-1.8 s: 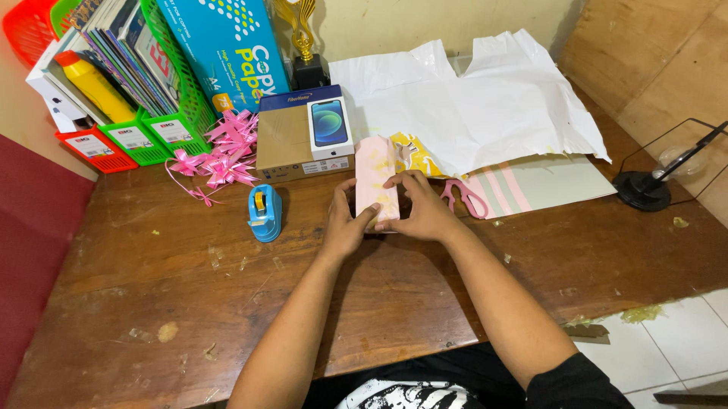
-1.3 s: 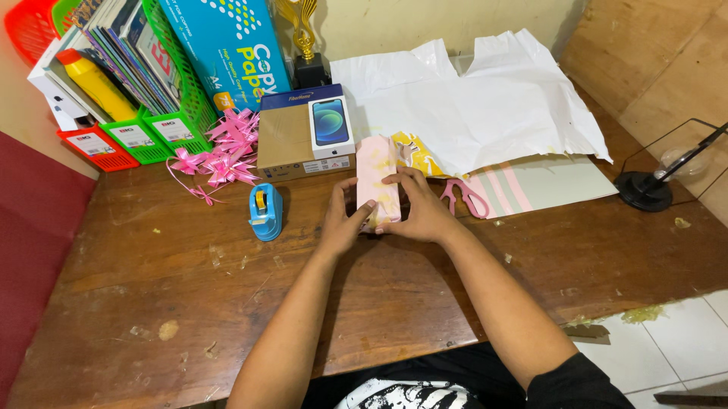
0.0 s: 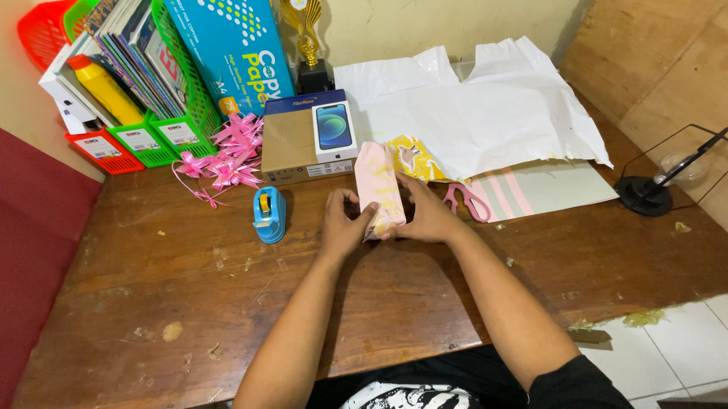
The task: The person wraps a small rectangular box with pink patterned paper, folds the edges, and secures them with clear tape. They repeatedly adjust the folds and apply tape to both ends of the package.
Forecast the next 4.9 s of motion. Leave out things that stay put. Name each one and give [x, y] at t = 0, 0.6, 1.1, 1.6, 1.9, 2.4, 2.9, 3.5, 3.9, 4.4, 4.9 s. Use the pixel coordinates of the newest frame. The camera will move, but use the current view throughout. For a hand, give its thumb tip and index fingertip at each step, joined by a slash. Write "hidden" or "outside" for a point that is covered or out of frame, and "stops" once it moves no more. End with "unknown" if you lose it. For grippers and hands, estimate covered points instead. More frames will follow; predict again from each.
left hand: [373, 207]/[354, 204] [372, 209]/[367, 184] [370, 216]/[371, 194] [370, 215]/[369, 190] [371, 209]/[377, 180] [374, 209]/[388, 185] [377, 210]/[388, 185] [381, 212]/[387, 182] [381, 212]/[387, 182] [378, 212]/[375, 176] [379, 212]/[379, 174]
right hand: [385, 238]/[400, 171] [393, 202]/[385, 184] [391, 202]/[388, 185] [384, 178]/[384, 169] [385, 175]/[387, 174] [384, 170]/[386, 172] [386, 170]/[387, 172] [396, 163]/[393, 166] [405, 156]/[396, 159] [398, 175]/[392, 170] [405, 184]/[389, 173]

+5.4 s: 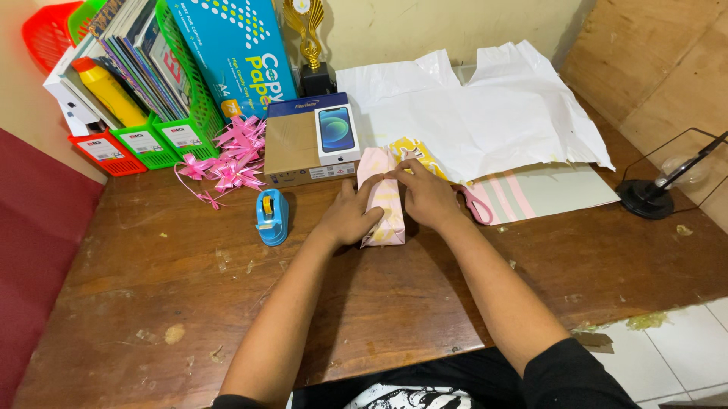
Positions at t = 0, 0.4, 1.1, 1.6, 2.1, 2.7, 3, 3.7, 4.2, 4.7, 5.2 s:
left hand: [380, 214]/[378, 175] [375, 210]/[366, 177] [373, 214]/[366, 180] [369, 212]/[355, 195] [373, 226]/[371, 218] [362, 213]/[359, 213] [340, 210]/[336, 209] [255, 221]/[245, 226] [258, 219]/[259, 226] [259, 218]/[260, 223] [255, 221]/[254, 228]
right hand: [412, 189]/[390, 178] [412, 189]/[394, 165] [410, 189]/[391, 178] [383, 202]/[383, 179] [384, 235]/[376, 192] [384, 213]/[381, 202] [374, 201]/[380, 197] [268, 243]/[271, 221] [269, 235]/[273, 222] [273, 231]/[273, 215] [274, 232]/[271, 212]

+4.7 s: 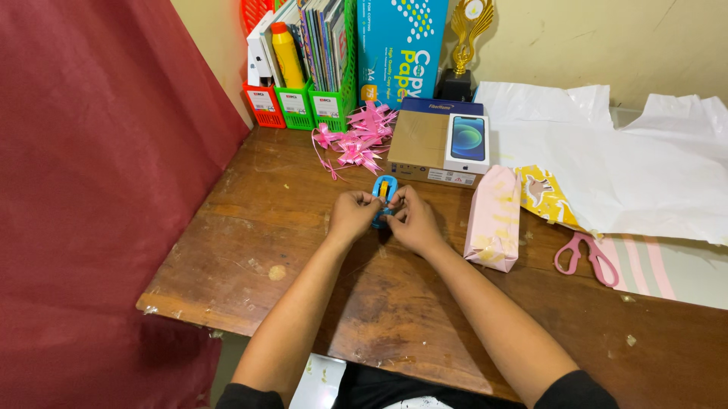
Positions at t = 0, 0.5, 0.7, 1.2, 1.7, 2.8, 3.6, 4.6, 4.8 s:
left hand: [379, 201]/[378, 205] [379, 202]/[375, 208] [381, 202]/[377, 209] [377, 216]/[372, 226] [375, 224]/[368, 233] [377, 227]/[371, 234] [378, 227]/[372, 235] stops

